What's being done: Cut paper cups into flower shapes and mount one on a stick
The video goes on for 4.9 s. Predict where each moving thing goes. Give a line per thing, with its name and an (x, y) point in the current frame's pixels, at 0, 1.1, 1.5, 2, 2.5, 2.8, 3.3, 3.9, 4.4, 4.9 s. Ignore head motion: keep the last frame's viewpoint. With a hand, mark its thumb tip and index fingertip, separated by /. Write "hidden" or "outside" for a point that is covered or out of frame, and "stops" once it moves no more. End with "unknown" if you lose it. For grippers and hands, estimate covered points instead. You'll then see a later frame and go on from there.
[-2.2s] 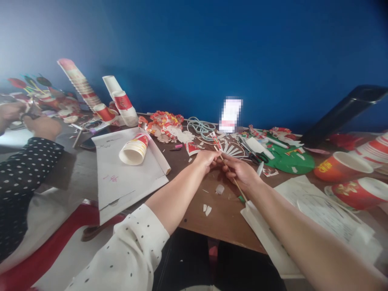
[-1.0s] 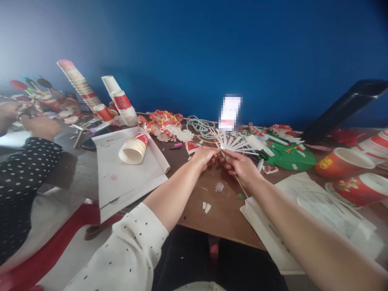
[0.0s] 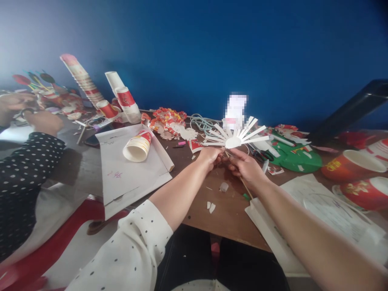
white fringed paper cup flower: (233, 141) (234, 140) (234, 144) (237, 145) (241, 146) stops
thin wooden stick: (239, 175) (253, 162) (260, 169) (236, 172) (237, 172) (238, 172) (238, 172) stops
left hand: (226, 148)/(222, 150) (216, 146)/(215, 145) (219, 148)/(217, 147) (221, 146)/(220, 149) (222, 149)/(224, 148) (224, 147)/(224, 147) (225, 146)/(224, 146) (226, 145)/(227, 145) (226, 147)/(226, 148) (225, 149)/(225, 149)
right hand: (228, 158)/(224, 149) (246, 160)/(240, 151) (243, 158)/(237, 153) (225, 155)/(224, 153) (226, 156)/(222, 146) (227, 156)/(223, 146) (228, 156)/(225, 145) (228, 154)/(224, 145) (228, 156)/(223, 147) (227, 157)/(222, 150)

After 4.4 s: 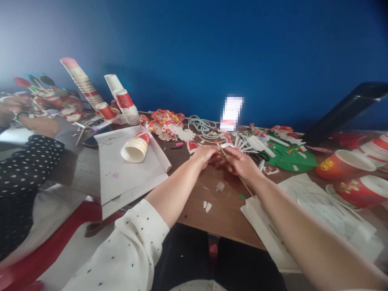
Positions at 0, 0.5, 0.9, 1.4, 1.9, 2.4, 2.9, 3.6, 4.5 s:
right hand: (224, 156)/(220, 147) (223, 157)/(219, 150) (223, 158)/(218, 152) (224, 159)/(218, 156) (225, 158)/(219, 160) (225, 158)/(219, 154) stops

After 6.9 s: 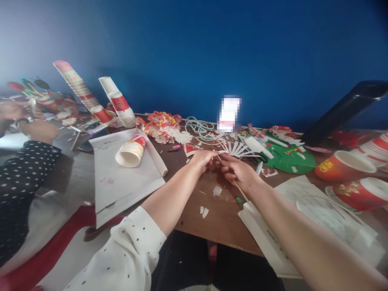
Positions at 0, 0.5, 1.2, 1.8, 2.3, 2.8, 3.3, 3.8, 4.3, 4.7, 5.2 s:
white fringed paper cup flower: (233, 152) (234, 153) (238, 149) (236, 149) (232, 144) (233, 146) (236, 144) (233, 144) (230, 143) (231, 145) (228, 146)

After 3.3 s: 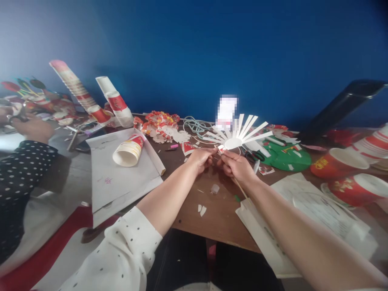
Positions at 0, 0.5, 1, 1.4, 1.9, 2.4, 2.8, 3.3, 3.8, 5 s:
white fringed paper cup flower: (233, 142) (231, 142) (227, 141) stops

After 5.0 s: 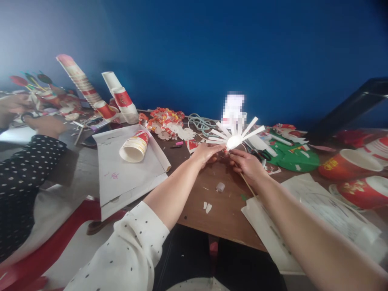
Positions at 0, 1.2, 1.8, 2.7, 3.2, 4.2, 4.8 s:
white fringed paper cup flower: (234, 141) (233, 144) (238, 145) (238, 147) stops
left hand: (226, 144)/(220, 148) (221, 150)/(220, 150) stops

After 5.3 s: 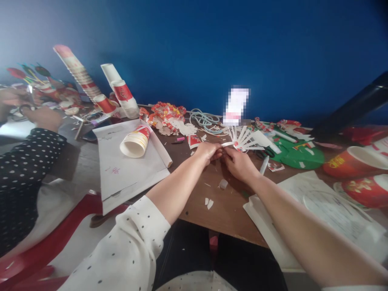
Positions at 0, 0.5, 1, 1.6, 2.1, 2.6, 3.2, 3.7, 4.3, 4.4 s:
right hand: (224, 155)/(219, 155) (229, 153)/(224, 157) (230, 153)/(223, 152) (227, 153)/(221, 154) (226, 152)/(220, 147) (227, 151)/(221, 146) (223, 150)/(221, 149) (224, 151)/(220, 150) (223, 152)/(220, 146) (224, 152)/(221, 146)

